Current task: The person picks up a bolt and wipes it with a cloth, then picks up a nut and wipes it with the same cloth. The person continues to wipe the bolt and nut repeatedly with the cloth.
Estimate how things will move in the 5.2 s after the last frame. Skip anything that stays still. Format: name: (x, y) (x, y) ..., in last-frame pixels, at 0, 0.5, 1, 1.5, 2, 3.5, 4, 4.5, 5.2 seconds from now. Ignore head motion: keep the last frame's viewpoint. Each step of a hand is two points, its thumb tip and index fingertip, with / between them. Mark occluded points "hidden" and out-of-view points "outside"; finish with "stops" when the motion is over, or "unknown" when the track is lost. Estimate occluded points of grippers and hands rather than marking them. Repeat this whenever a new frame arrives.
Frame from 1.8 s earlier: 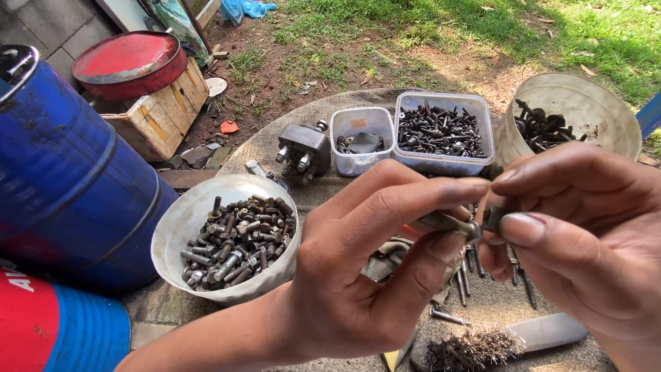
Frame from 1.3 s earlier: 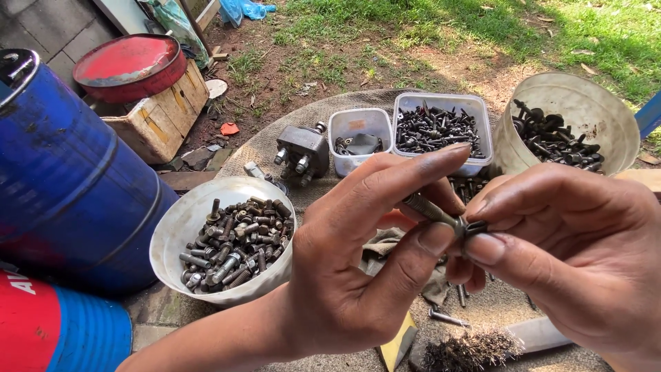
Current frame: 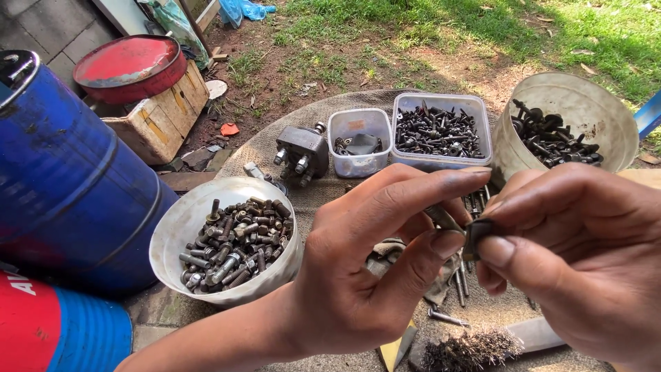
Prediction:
small dark folded abrasive cloth: (477, 234) (482, 224) (502, 228) (482, 245) (486, 246) (486, 247) stops
right hand: (490, 241)/(498, 219) (491, 242)/(504, 218) (515, 234)/(535, 212) (490, 252)/(508, 235) (499, 252)/(516, 236) (494, 257)/(512, 240) (493, 256)/(513, 241) stops

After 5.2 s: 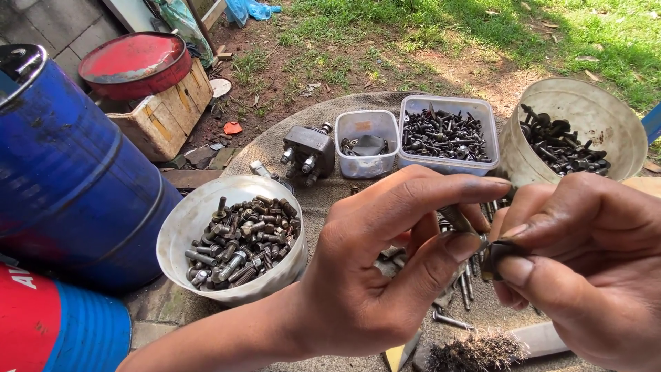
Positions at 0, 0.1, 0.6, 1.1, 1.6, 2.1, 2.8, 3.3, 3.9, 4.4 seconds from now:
small dark folded abrasive cloth: (500, 254) (499, 252) (498, 252) (491, 238) (494, 241) (502, 247) (491, 248) (496, 241) (498, 238) (495, 246)
left hand: (470, 236)/(493, 186) (472, 238)/(491, 188) (472, 238)/(491, 188) (466, 228)/(486, 178) (474, 228)/(493, 179) (473, 231)/(492, 183) (473, 231)/(495, 188) (473, 231)/(492, 182) (467, 232)/(494, 170) (471, 237)/(494, 187)
right hand: (507, 259)/(530, 248) (506, 258)/(529, 247) (511, 258)/(530, 249) (506, 248)/(527, 233) (505, 239)/(529, 228) (513, 248)/(533, 237) (501, 254)/(519, 245) (506, 249)/(523, 240) (519, 242)/(522, 217) (507, 248)/(515, 230)

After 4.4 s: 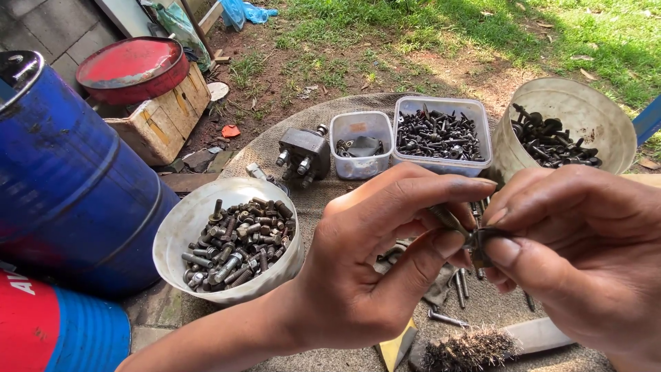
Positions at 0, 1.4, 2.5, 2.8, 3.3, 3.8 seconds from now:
metal flange bolt: (450, 220) (450, 218) (393, 227) (375, 212) (404, 224) (421, 239)
small dark folded abrasive cloth: (482, 244) (502, 212) (426, 239) (415, 246) (438, 247) (439, 266)
left hand: (456, 235)/(478, 186) (457, 232)/(464, 194) (402, 242)/(400, 180) (380, 241)/(374, 153) (398, 242)/(412, 220) (420, 257)/(425, 240)
right hand: (494, 246)/(502, 228) (500, 224)/(501, 194) (430, 265)/(431, 237) (425, 262)/(419, 235) (444, 258)/(448, 242) (444, 273)/(460, 263)

